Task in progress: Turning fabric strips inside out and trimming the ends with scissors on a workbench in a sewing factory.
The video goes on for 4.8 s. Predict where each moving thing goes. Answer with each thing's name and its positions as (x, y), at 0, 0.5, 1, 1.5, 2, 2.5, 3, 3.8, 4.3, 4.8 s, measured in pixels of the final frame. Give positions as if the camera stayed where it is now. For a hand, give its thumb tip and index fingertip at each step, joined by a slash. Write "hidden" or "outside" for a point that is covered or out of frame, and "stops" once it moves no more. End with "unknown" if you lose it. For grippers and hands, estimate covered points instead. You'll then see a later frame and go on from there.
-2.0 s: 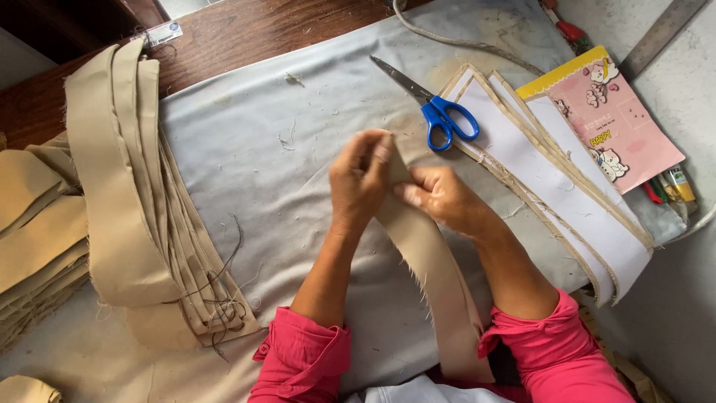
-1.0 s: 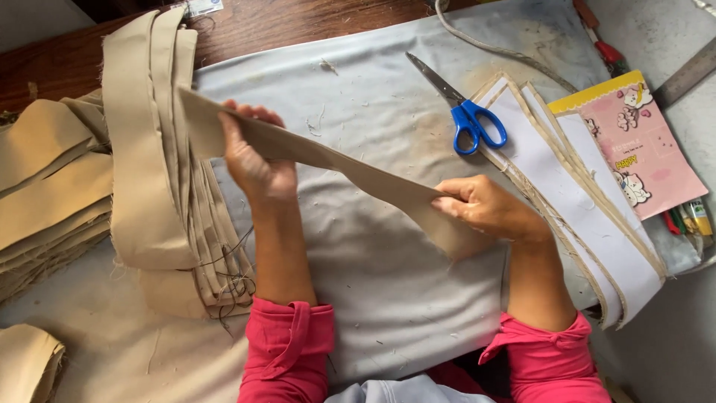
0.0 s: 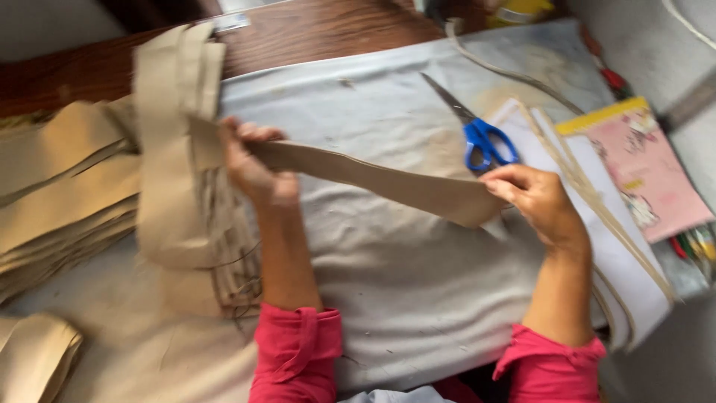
beige fabric collar strip: (347, 170) (421, 189) (238, 51) (185, 145) stops
beige collar strip with white interfacing: (593, 218) (593, 218) (593, 218) (593, 218) (577, 201) (599, 206) (517, 257) (433, 245) (427, 253) (427, 244)
left hand: (224, 123)/(233, 122) (298, 138)/(334, 111) (321, 134)/(342, 118) (331, 130)/(355, 117) (404, 137)/(413, 133) (412, 146)/(420, 138) (436, 152)/(459, 171) (410, 144)/(394, 115) (421, 142)/(410, 150) (384, 121)/(405, 147)
right hand: (488, 182)/(485, 175) (438, 213)/(416, 166) (164, 20)/(180, 26) (328, 190)/(311, 180) (574, 194)/(587, 185) (618, 192)/(622, 191) (521, 154)/(528, 149) (448, 156)/(444, 159) (439, 132)/(436, 137) (433, 135)/(432, 142)

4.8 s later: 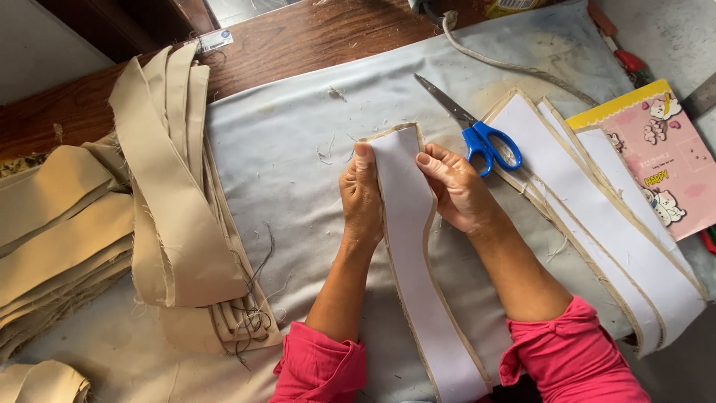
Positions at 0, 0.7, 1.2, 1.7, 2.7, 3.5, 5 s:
beige collar strip with white interfacing: (416, 274) (427, 265) (425, 266) (424, 264) (425, 271) (455, 273) (433, 277)
left hand: (361, 144)/(388, 168) (393, 161)/(378, 151) (395, 146)/(404, 149) (398, 153)/(403, 153) (417, 172)/(412, 171) (407, 167)/(418, 167) (385, 166)/(377, 158)
right hand: (417, 152)/(417, 160) (435, 140)/(436, 156) (436, 149)/(441, 166) (398, 189)/(395, 175) (417, 181)/(402, 176) (427, 171)/(418, 167) (419, 177)/(420, 179)

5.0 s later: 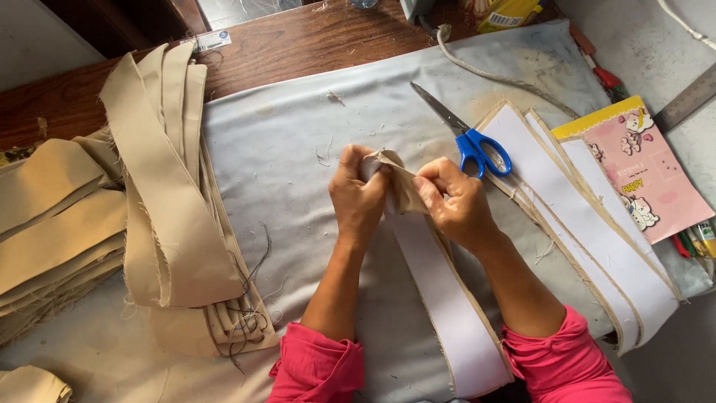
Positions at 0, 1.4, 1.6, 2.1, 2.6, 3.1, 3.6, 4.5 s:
beige collar strip with white interfacing: (436, 274) (445, 285) (443, 285) (434, 284) (429, 286) (418, 277) (442, 275) (441, 281)
left hand: (385, 168)/(377, 160) (410, 180)/(409, 155) (405, 178)/(398, 155) (404, 177)/(398, 149) (383, 163)/(376, 164) (378, 166)/(375, 158) (413, 174)/(413, 154) (410, 177)/(415, 165)
right hand: (419, 179)/(419, 182) (397, 209)/(395, 214) (394, 212)/(393, 216) (395, 210)/(393, 214) (387, 217)/(387, 221) (411, 180)/(406, 183) (433, 163)/(430, 172) (430, 165)/(430, 164)

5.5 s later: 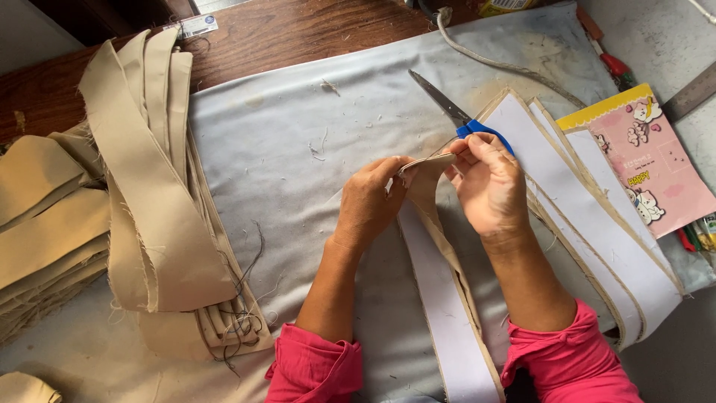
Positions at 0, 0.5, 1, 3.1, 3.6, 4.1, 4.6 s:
beige collar strip with white interfacing: (441, 280) (440, 281) (441, 280) (411, 208) (421, 225) (423, 256) (431, 281)
left hand: (406, 173)/(414, 163) (410, 177)/(411, 164) (405, 173)/(404, 160) (417, 170)/(418, 154) (432, 175)/(437, 171) (432, 192)/(428, 196) (426, 178)/(426, 183)
right hand: (473, 138)/(472, 139) (449, 148)/(449, 148) (447, 151)/(447, 152) unknown

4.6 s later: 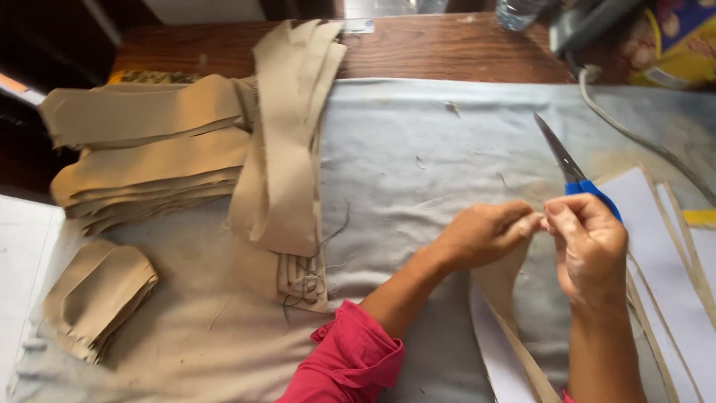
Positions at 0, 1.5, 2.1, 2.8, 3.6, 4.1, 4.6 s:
beige collar strip with white interfacing: (501, 325) (510, 339) (508, 332) (504, 333) (668, 202) (569, 249) (473, 255)
left hand: (533, 224)/(528, 229) (532, 221)/(532, 227) (521, 208)/(521, 217) (526, 216)/(522, 226) (500, 177)/(511, 181) (432, 149)/(428, 135) (492, 178)/(494, 166)
right hand: (553, 205)/(552, 206) (550, 220)/(546, 225) (541, 213)/(546, 193) (637, 193)/(616, 208) outside outside/(680, 277) (529, 233)/(524, 199)

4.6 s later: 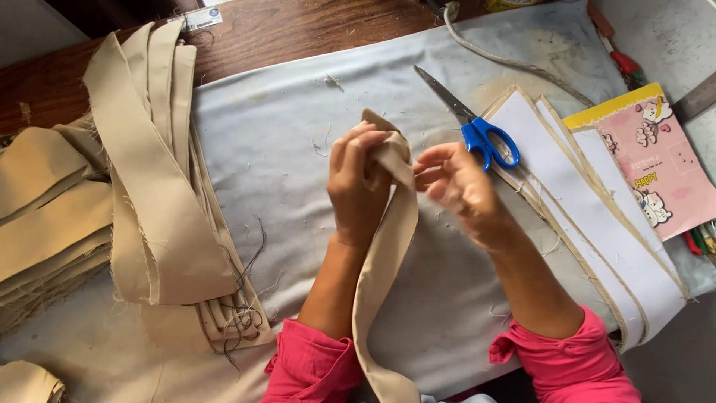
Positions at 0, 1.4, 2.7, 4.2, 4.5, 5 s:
beige collar strip with white interfacing: (392, 229) (449, 255) (449, 234) (449, 230) (445, 228) (450, 226)
left hand: (386, 146)/(381, 135) (410, 166)/(415, 149) (421, 170)/(420, 172) (437, 159)/(442, 161) (405, 159)/(418, 167) (419, 160)/(428, 169)
right hand: (431, 192)/(422, 157) (416, 181)/(419, 168) (451, 141)/(450, 142) (457, 140)/(449, 152) (430, 156)/(427, 164) (447, 144)/(442, 155)

